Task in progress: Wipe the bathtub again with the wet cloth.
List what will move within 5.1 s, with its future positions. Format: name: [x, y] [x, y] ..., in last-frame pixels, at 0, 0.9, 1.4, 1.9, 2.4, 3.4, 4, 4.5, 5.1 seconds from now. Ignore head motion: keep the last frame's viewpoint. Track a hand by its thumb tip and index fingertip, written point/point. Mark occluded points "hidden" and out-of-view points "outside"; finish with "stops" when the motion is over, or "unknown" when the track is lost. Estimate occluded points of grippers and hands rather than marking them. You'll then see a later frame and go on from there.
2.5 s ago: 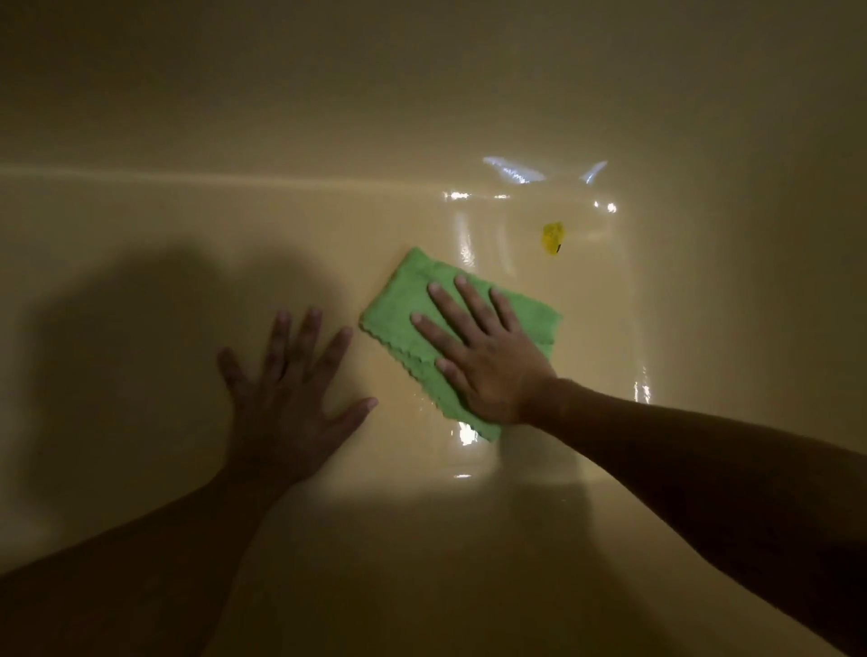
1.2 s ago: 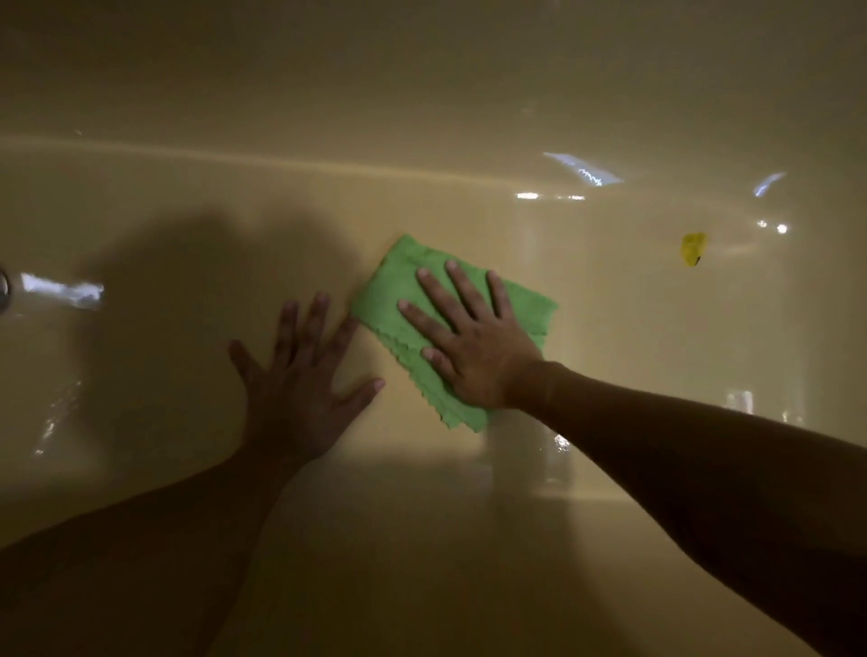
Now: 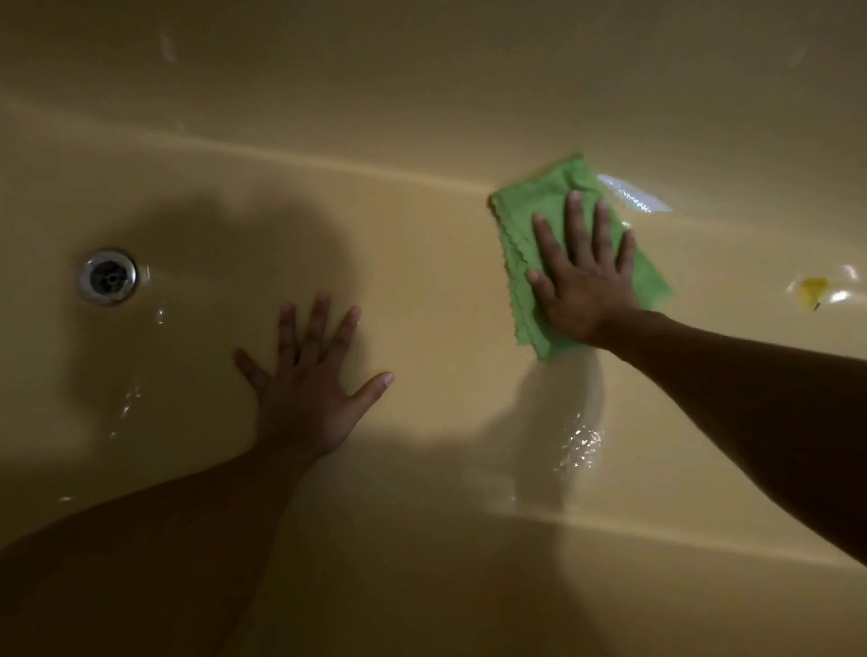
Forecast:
green cleaning cloth: [569, 257] [533, 423] [488, 256] [325, 318] [446, 426] [251, 306] [346, 287] [178, 185] [110, 341]
left hand: [388, 374]/[350, 309] [201, 364]/[173, 309] [203, 363]/[173, 305] [197, 355]/[172, 303] [193, 350]/[163, 297] [168, 350]/[132, 287] [60, 359]/[39, 298] [72, 354]/[29, 287] [54, 364]/outside
right hand: [533, 269]/[542, 217] [507, 440]/[496, 385] [451, 265]/[469, 212] [295, 340]/[288, 290] [418, 443]/[420, 389] [222, 328]/[217, 279] [318, 305]/[330, 255] [138, 205]/[147, 154] [71, 375]/[62, 330]

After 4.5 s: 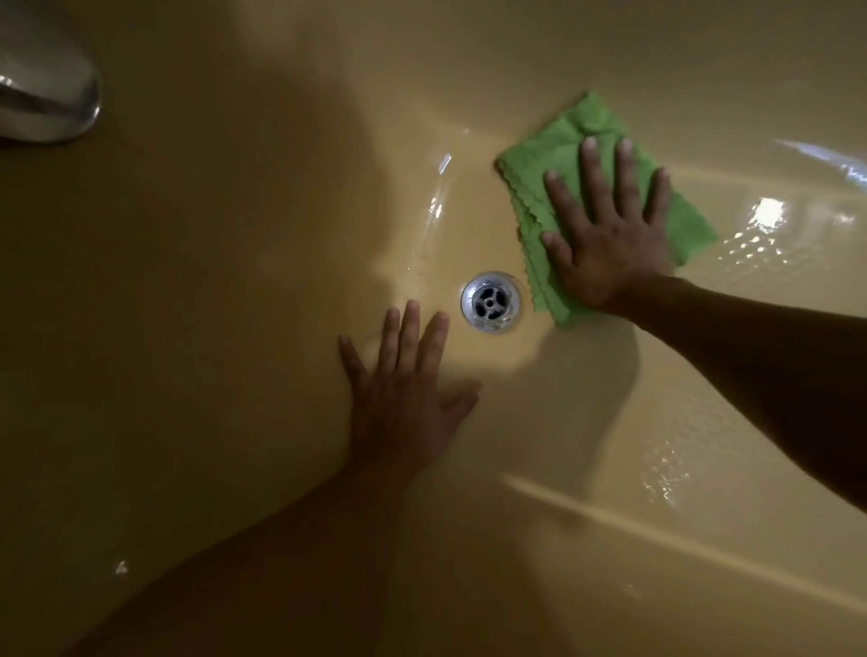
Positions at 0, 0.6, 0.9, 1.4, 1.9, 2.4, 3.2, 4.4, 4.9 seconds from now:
green cleaning cloth: [596, 210] [515, 375] [666, 450] [746, 296] [654, 454] [739, 534] hidden hidden hidden
left hand: [479, 384]/[438, 311] [468, 394]/[417, 310] [472, 411]/[431, 329] [494, 390]/[446, 316] [504, 385]/[465, 327] [683, 474]/[650, 471] unknown
right hand: [548, 231]/[558, 174] [485, 407]/[462, 356] [638, 478]/[607, 416] [690, 308]/[717, 249] [619, 478]/[600, 412] [717, 563]/[700, 485] unknown

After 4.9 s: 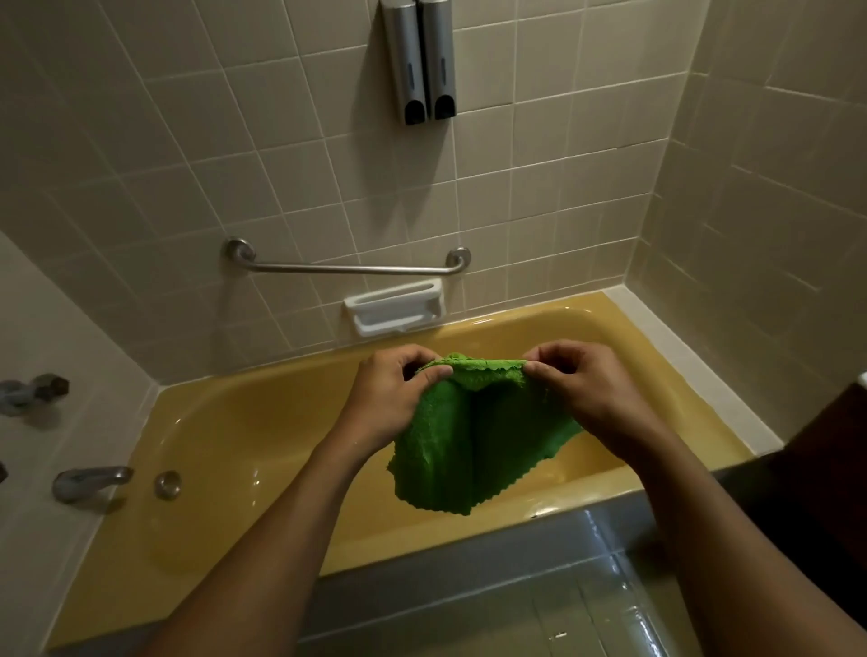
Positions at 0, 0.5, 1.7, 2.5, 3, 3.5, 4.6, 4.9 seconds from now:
green cleaning cloth: [477, 431] [593, 359] [654, 263] [660, 276] [648, 314] [653, 285] [664, 295] [658, 282]
left hand: [445, 365]/[447, 366] [533, 317]/[542, 313] [625, 242]/[621, 245] [588, 250]/[568, 251] [568, 317]/[558, 315] [563, 281]/[556, 279] [576, 279]/[571, 275] [547, 267]/[554, 270]
right hand: [528, 362]/[521, 368] [631, 300]/[623, 299] [692, 204]/[690, 204] [747, 191]/[742, 195] [721, 231]/[713, 208] [731, 235]/[722, 220] [745, 230]/[737, 229] [753, 227]/[747, 228]

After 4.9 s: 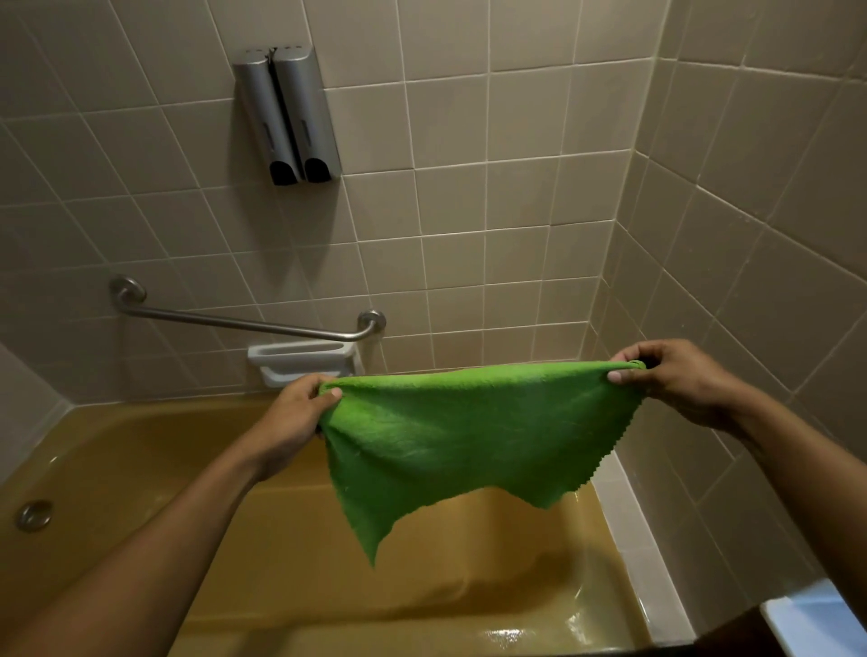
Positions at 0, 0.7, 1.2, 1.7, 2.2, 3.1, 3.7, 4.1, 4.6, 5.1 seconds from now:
green cleaning cloth: [471, 433] [463, 455] [472, 438] [476, 450] [487, 453] [492, 435] [495, 424] [476, 426] [503, 395] [502, 416]
left hand: [337, 390]/[346, 395] [324, 399]/[337, 391] [319, 380]/[329, 366] [367, 335]/[379, 324] [449, 343]/[460, 338] [475, 334]/[473, 330] [468, 319]/[477, 320] [454, 357]/[459, 337] [432, 356]/[443, 352] [394, 397]/[404, 395]
right hand: [614, 380]/[610, 377] [621, 375]/[601, 368] [619, 359]/[613, 350] [582, 344]/[569, 323] [523, 357]/[509, 344] [505, 331]/[501, 329] [504, 311]/[504, 310] [512, 302]/[514, 302] [527, 305]/[528, 306] [539, 325]/[538, 324]

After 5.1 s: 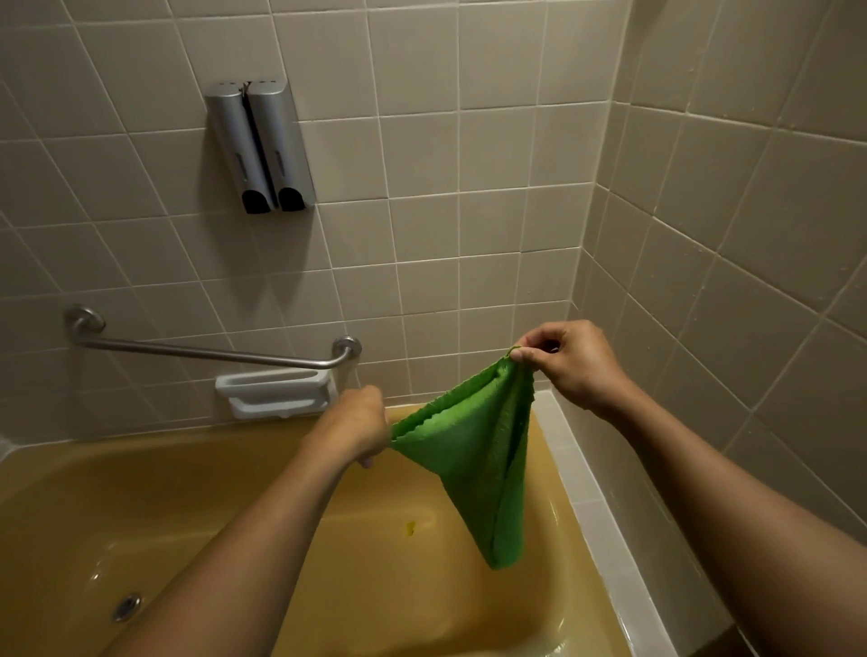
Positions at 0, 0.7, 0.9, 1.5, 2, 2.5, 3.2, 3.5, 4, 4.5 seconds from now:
green cleaning cloth: [481, 444] [464, 435] [462, 444] [448, 431] [449, 496] [449, 474] [452, 551] [456, 508] [456, 516] [449, 462]
left hand: [372, 428]/[381, 426] [382, 394]/[391, 391] [375, 399]/[370, 391] [360, 374]/[364, 364] [380, 453]/[364, 413] [373, 449]/[373, 431] [379, 525]/[386, 481] [378, 490]/[386, 453] [457, 442]/[469, 411] [446, 397]/[458, 395]
right hand: [514, 352]/[514, 351] [525, 344]/[527, 346] [525, 340]/[524, 344] [511, 339]/[511, 348] [516, 424]/[518, 379] [510, 429]/[524, 376] [509, 488]/[513, 411] [509, 468]/[535, 398] [476, 442]/[477, 375] [471, 439]/[472, 425]

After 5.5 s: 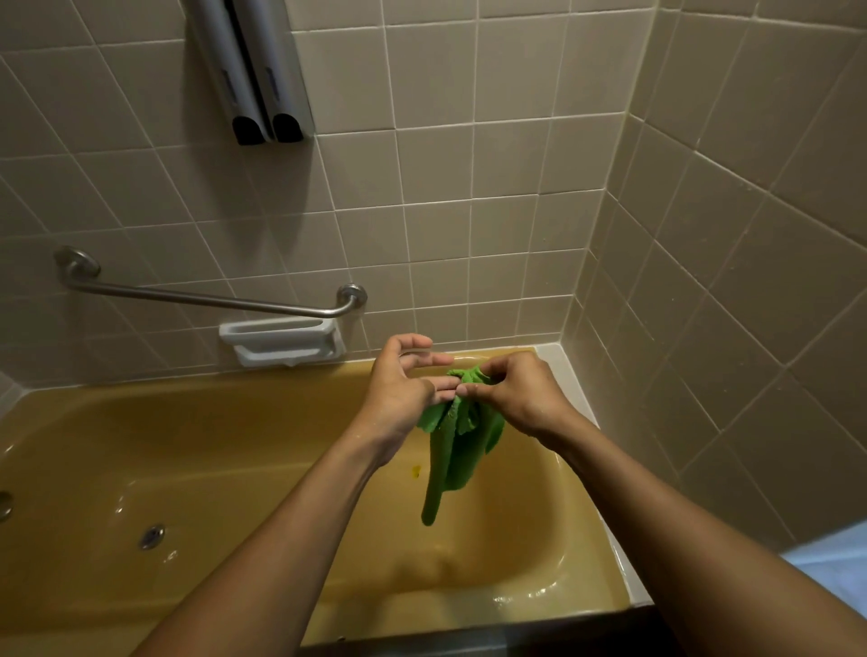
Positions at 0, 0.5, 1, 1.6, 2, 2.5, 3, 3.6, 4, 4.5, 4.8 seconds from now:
green cleaning cloth: [461, 433] [480, 427] [464, 428] [478, 444] [488, 450] [490, 419] [462, 410] [443, 437] [456, 473] [451, 471] [449, 473]
left hand: [442, 395]/[432, 345] [458, 394]/[448, 372] [411, 381]/[419, 401] [403, 417]/[393, 393] [432, 420]/[435, 401] [423, 389]/[416, 389] [404, 363]/[386, 388] [376, 379]/[375, 404] [382, 469]/[371, 445] [377, 424]/[346, 400] [384, 489]/[399, 428]
right hand: [459, 385]/[463, 383] [466, 352]/[475, 366] [507, 374]/[508, 376] [525, 421]/[528, 386] [539, 402]/[539, 396] [557, 358]/[550, 362] [515, 348]/[521, 366] [498, 390]/[504, 398] [506, 455]/[506, 391] [487, 446]/[507, 404] [507, 483]/[486, 434]

